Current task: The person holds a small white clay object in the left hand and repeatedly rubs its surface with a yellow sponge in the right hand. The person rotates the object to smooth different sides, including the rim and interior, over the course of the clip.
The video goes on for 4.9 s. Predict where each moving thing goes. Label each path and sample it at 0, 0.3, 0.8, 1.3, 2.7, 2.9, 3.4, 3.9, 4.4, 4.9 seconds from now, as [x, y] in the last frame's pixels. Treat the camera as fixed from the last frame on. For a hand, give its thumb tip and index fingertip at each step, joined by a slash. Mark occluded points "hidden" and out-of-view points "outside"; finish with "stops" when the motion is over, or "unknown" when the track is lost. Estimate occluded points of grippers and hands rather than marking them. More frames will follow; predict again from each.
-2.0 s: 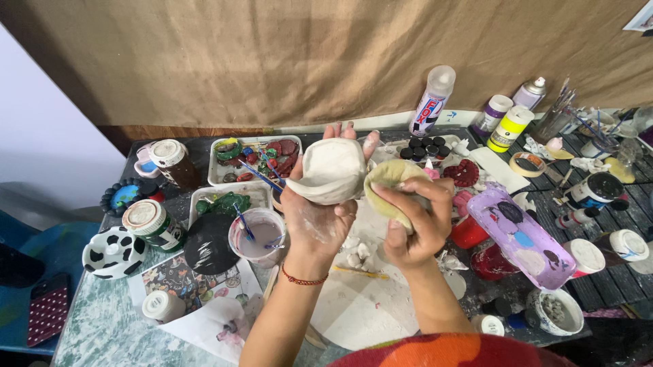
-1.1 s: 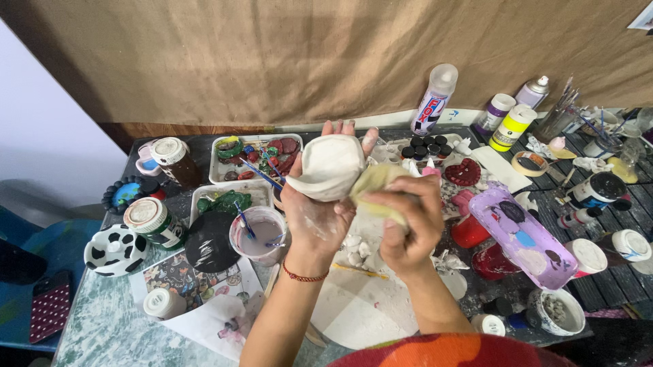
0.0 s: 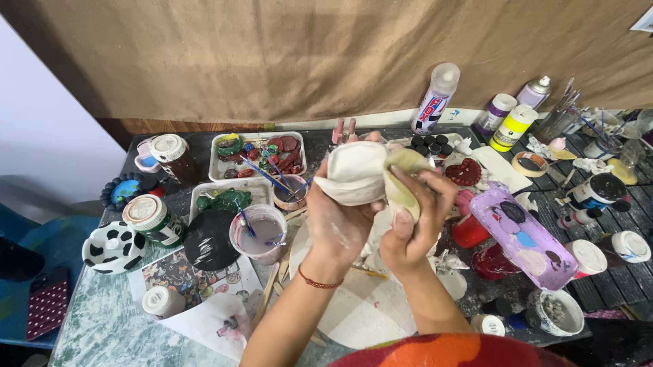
small white clay dish: [353, 173] [368, 172] [352, 173] [360, 174] [360, 166] [353, 164] [352, 165] [348, 183] stops
yellow sponge: [405, 181] [425, 174] [407, 182] [409, 184] [382, 190] [407, 164] [404, 167] [383, 189] [382, 195] [386, 199]
left hand: [326, 152]/[357, 128] [325, 157]/[379, 135] [325, 156]/[345, 121] [338, 160]/[353, 138] [325, 152]/[352, 128] [318, 155]/[344, 129] [318, 152]/[343, 123] [319, 160]/[349, 144] [312, 159]/[338, 129] [309, 161]/[338, 127]
right hand: [404, 211]/[401, 172] [411, 191]/[422, 158] [386, 197]/[397, 173] [392, 198]/[408, 172] [369, 200]/[368, 186] [389, 169]/[394, 154] [393, 169]/[397, 156] [361, 203]/[363, 194] [363, 209]/[364, 199] [363, 214]/[373, 201]

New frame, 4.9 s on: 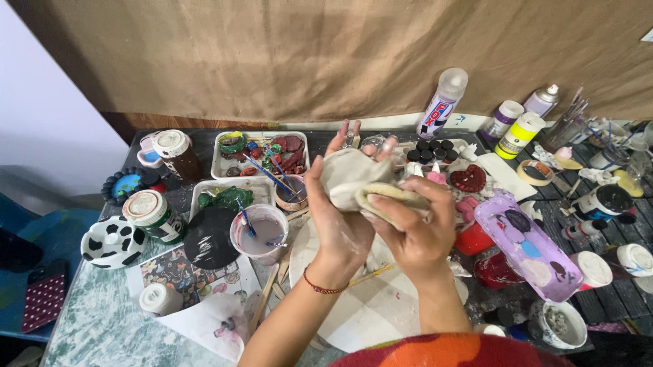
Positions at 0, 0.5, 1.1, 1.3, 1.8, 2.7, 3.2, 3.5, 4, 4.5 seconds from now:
yellow sponge: [393, 202] [390, 202] [387, 203] [420, 184] [418, 191] [386, 209] [406, 202] [406, 195] [399, 200] [419, 186]
left hand: [317, 160]/[347, 127] [316, 163]/[344, 131] [318, 165]/[347, 140] [318, 169]/[347, 144] [311, 167]/[341, 136] [315, 159]/[343, 128] [317, 161]/[341, 131] [320, 162]/[343, 126] [319, 161]/[346, 132] [320, 162]/[345, 139]
right hand: [369, 215]/[380, 203] [365, 209]/[377, 197] [359, 214]/[371, 202] [395, 182]/[407, 176] [392, 192]/[405, 182] [362, 219]/[373, 207] [382, 210]/[392, 198] [380, 198]/[391, 188] [374, 205]/[386, 194] [393, 186]/[406, 176]

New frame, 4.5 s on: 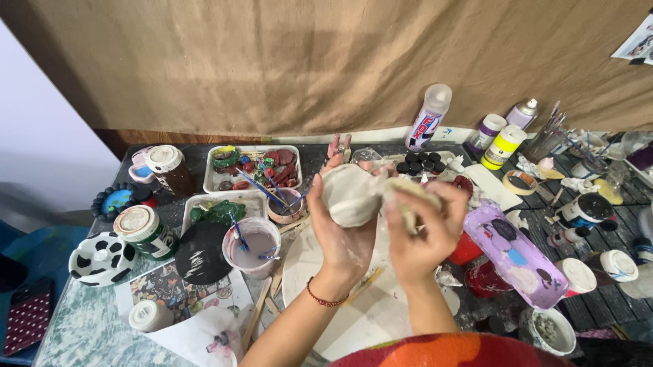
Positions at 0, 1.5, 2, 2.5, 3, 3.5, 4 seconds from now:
small white clay dish: [352, 195] [351, 193] [351, 200] [361, 199] [363, 200] [370, 207] [363, 202]
yellow sponge: [411, 201] [376, 219] [390, 209] [392, 217] [410, 230] [413, 221] [427, 206]
left hand: [316, 177]/[341, 155] [318, 171]/[343, 165] [328, 175]/[346, 158] [331, 178]/[341, 166] [335, 189]/[332, 171] [339, 181]/[369, 186] [329, 176]/[349, 170]
right hand: [387, 201]/[399, 191] [359, 233]/[363, 217] [373, 223]/[409, 181] [373, 227]/[423, 176] [386, 217]/[445, 229] [392, 220]/[461, 187] [429, 184]/[453, 170]

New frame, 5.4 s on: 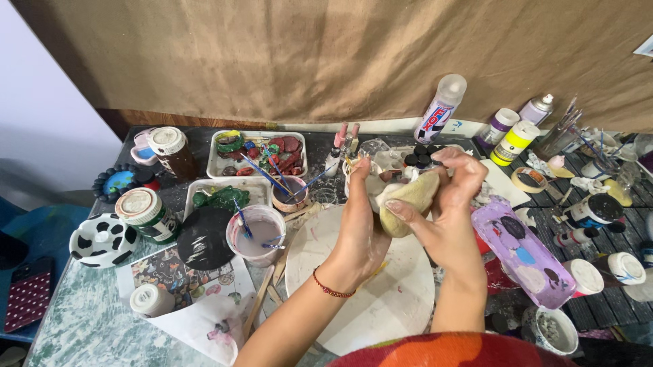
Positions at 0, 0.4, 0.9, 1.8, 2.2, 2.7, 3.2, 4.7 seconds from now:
small white clay dish: [377, 191] [363, 184] [349, 177] [344, 177] [352, 176] [356, 178] [351, 178] [365, 179]
yellow sponge: [409, 202] [438, 180] [388, 189] [411, 184] [406, 180] [412, 173] [407, 175] [391, 209]
left hand: [362, 163]/[390, 170] [328, 165]/[345, 153] [328, 168]/[323, 153] [298, 159]/[327, 153] [318, 163]/[352, 138] [320, 165]/[331, 150] [309, 164]/[326, 149] [325, 168]/[360, 159]
right hand: [391, 209]/[448, 161] [427, 167]/[453, 158] [376, 201]/[388, 168] [399, 192]/[404, 167] [387, 190]/[393, 165] [396, 175]/[400, 155] [389, 177]/[392, 159] [376, 224]/[381, 196]

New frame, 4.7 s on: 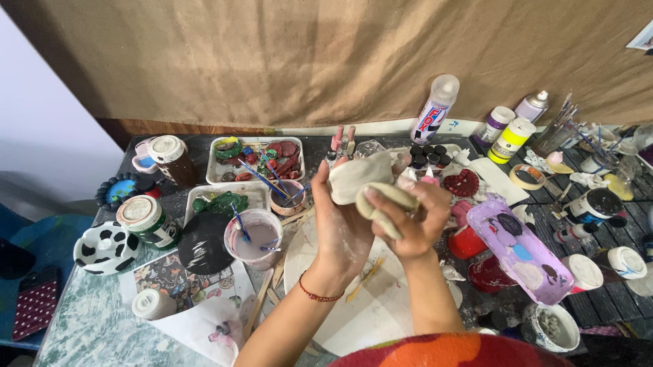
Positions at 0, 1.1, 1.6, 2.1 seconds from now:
small white clay dish: [359, 177] [348, 168] [357, 171] [355, 168]
yellow sponge: [385, 206] [352, 211] [408, 182] [421, 192]
left hand: [320, 167]/[354, 157] [312, 153]/[345, 127] [318, 153]/[345, 120] [325, 146]/[357, 123]
right hand: [371, 221]/[375, 193] [336, 224]/[336, 202] [395, 188]/[403, 163] [412, 203]/[413, 174]

